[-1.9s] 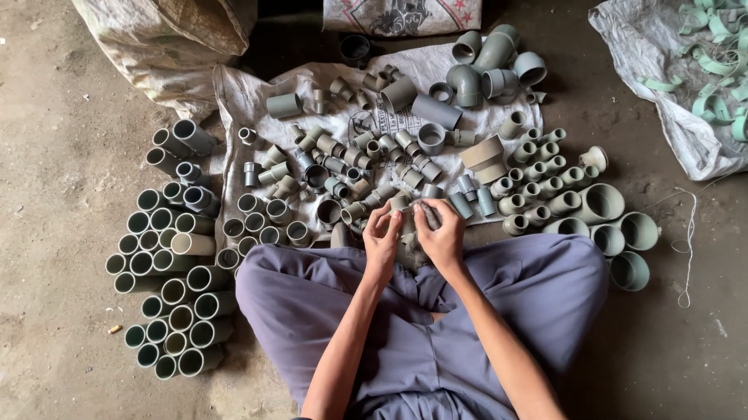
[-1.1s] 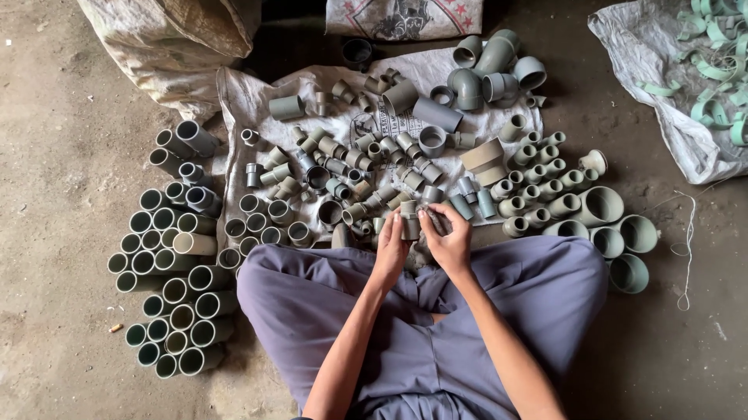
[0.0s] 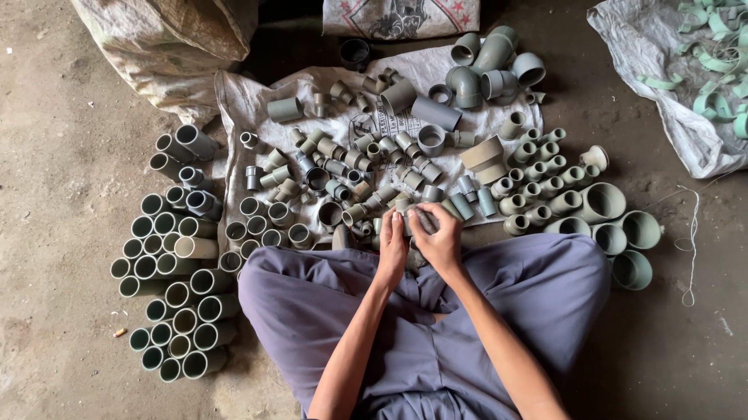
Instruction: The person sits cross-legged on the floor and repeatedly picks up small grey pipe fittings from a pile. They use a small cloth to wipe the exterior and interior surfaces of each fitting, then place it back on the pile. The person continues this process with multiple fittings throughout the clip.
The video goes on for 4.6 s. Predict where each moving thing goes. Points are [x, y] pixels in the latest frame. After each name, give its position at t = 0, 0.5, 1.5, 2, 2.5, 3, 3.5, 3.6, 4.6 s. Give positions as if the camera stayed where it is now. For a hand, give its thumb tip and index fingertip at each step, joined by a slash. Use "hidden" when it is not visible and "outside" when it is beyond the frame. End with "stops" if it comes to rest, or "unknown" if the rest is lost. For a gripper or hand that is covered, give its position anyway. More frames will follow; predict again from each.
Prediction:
small grey-brown wiping cloth: [424, 222] [436, 219] [425, 224] [431, 221] [453, 212] [436, 219] [438, 220] [440, 220] [446, 232]
left hand: [394, 215]/[402, 204] [384, 214]/[398, 205] [394, 214]/[403, 209] [389, 214]/[403, 211] [381, 206]/[404, 210] [388, 216]/[407, 212] [393, 218]/[407, 207] [393, 218]/[406, 206] [402, 223]/[403, 211]
right hand: [411, 211]/[414, 208] [418, 209]/[422, 206] [411, 215]/[415, 212] [417, 209]/[420, 206] [441, 201]/[445, 198] [419, 210]/[424, 206] [425, 212]/[427, 209] [427, 211]/[429, 208] [450, 221]/[444, 214]

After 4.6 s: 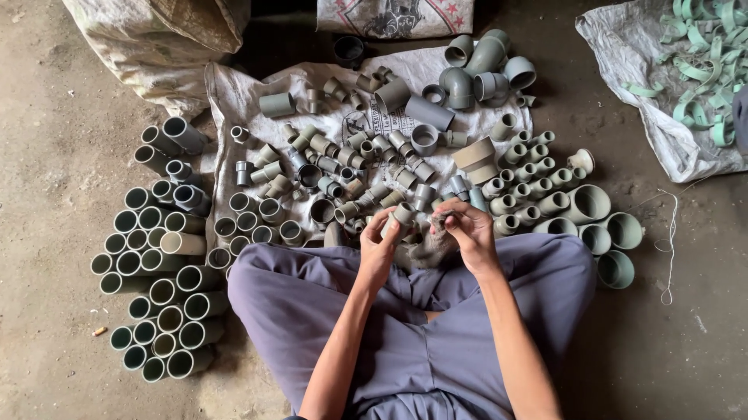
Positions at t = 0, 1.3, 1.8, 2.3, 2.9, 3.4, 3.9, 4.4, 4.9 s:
small grey reducer pipe fitting: [400, 218] [391, 226] [391, 219] [392, 224] [401, 240] [396, 225] [393, 237] [401, 232] [403, 230]
small grey-brown wiping cloth: [441, 230] [415, 230] [418, 231] [415, 226] [433, 235] stops
left hand: [396, 221]/[397, 209] [406, 230]/[387, 212] [399, 225]/[387, 207] [397, 223]/[389, 213] [418, 248]/[410, 227] [409, 232]/[393, 213] [397, 228]/[390, 226] [408, 235]/[402, 225] [408, 232]/[400, 225]
right hand: [445, 219]/[439, 212] [413, 227]/[411, 217] [413, 226]/[411, 210] [413, 224]/[415, 218] [417, 221]/[420, 224] [421, 221]/[423, 222] [416, 225]/[418, 225] [428, 221]/[428, 218] [426, 226]/[428, 224]

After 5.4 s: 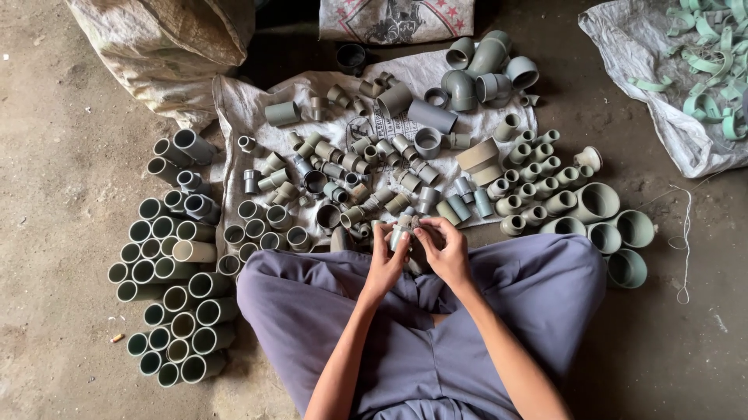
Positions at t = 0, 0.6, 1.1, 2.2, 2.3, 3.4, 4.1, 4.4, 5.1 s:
small grey-brown wiping cloth: [427, 237] [430, 239] [427, 237] [433, 237] [434, 237] [431, 242] [443, 233] [435, 242] [433, 242]
left hand: [406, 236]/[400, 226] [401, 233]/[399, 233] [388, 229]/[397, 233] [404, 236]/[409, 222] [398, 232]/[408, 218] [418, 246]/[408, 231] [412, 236]/[401, 227] [408, 241]/[403, 240] [417, 258]/[415, 243]
right hand: [417, 228]/[421, 223] [416, 229]/[426, 234] [417, 230]/[425, 235] [424, 229]/[433, 229] [426, 231]/[435, 230] [420, 230]/[422, 230] [441, 219]/[442, 219] [420, 230]/[422, 229] [419, 234]/[420, 234]

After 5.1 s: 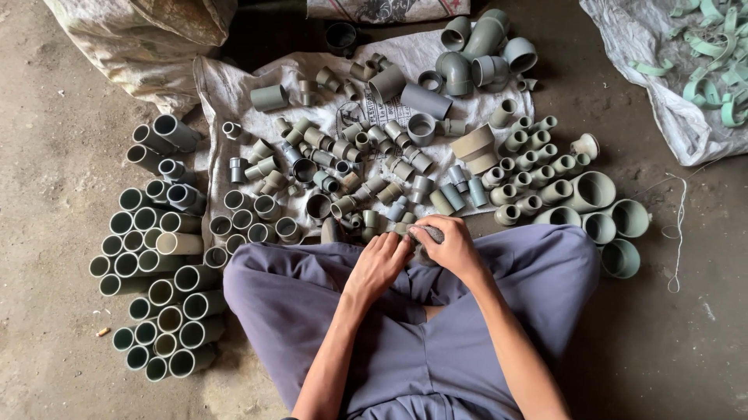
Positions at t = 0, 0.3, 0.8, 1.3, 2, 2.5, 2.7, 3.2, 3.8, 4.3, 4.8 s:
small grey reducer pipe fitting: [402, 232] [403, 233] [406, 235] [399, 234] [399, 235] [393, 235] [387, 238] [389, 232] [401, 238] [400, 238] [391, 229]
small grey-brown wiping cloth: [428, 236] [434, 234] [443, 226] [426, 236] [427, 232] [414, 240] [411, 234] [413, 247] [418, 234] stops
left hand: [412, 251]/[409, 236] [417, 257]/[417, 248] [416, 246]/[395, 224] [414, 243]/[393, 215] [410, 239]/[396, 218] [400, 236]/[389, 221] [394, 236]/[387, 223] [371, 226]/[391, 225] [414, 244]/[400, 234] [399, 237]/[408, 234] [380, 231]/[395, 232]
right hand: [414, 227]/[414, 228] [420, 231]/[421, 231] [455, 214]/[453, 200] [421, 234]/[424, 224] [416, 228]/[410, 215] [409, 228]/[406, 217] [402, 232]/[400, 223] [407, 236]/[404, 233] [416, 227]/[414, 219] stops

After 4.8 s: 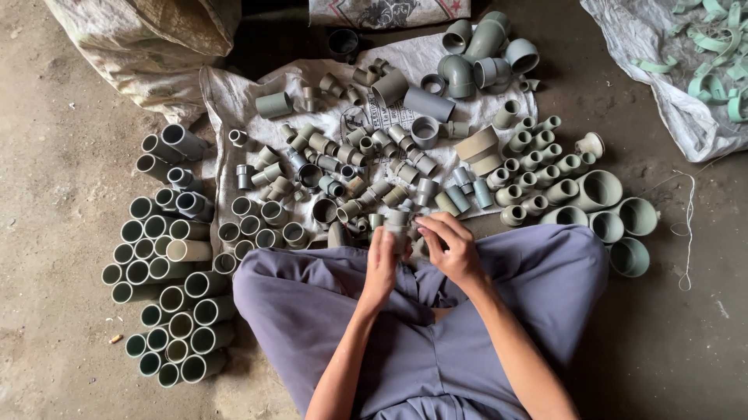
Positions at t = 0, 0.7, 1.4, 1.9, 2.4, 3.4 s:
small grey reducer pipe fitting: [396, 231] [405, 234] [407, 236] [409, 240] [406, 241] [394, 229]
left hand: [385, 233]/[400, 233] [396, 236]/[411, 231] [407, 238]/[408, 233] [404, 236]/[416, 234] [401, 235]/[418, 241] [390, 231]/[403, 233]
right hand: [420, 226]/[414, 220] [425, 226]/[419, 218] [425, 228]/[416, 223] [423, 233]/[415, 226] [417, 234]/[409, 228] [441, 221]/[431, 214]

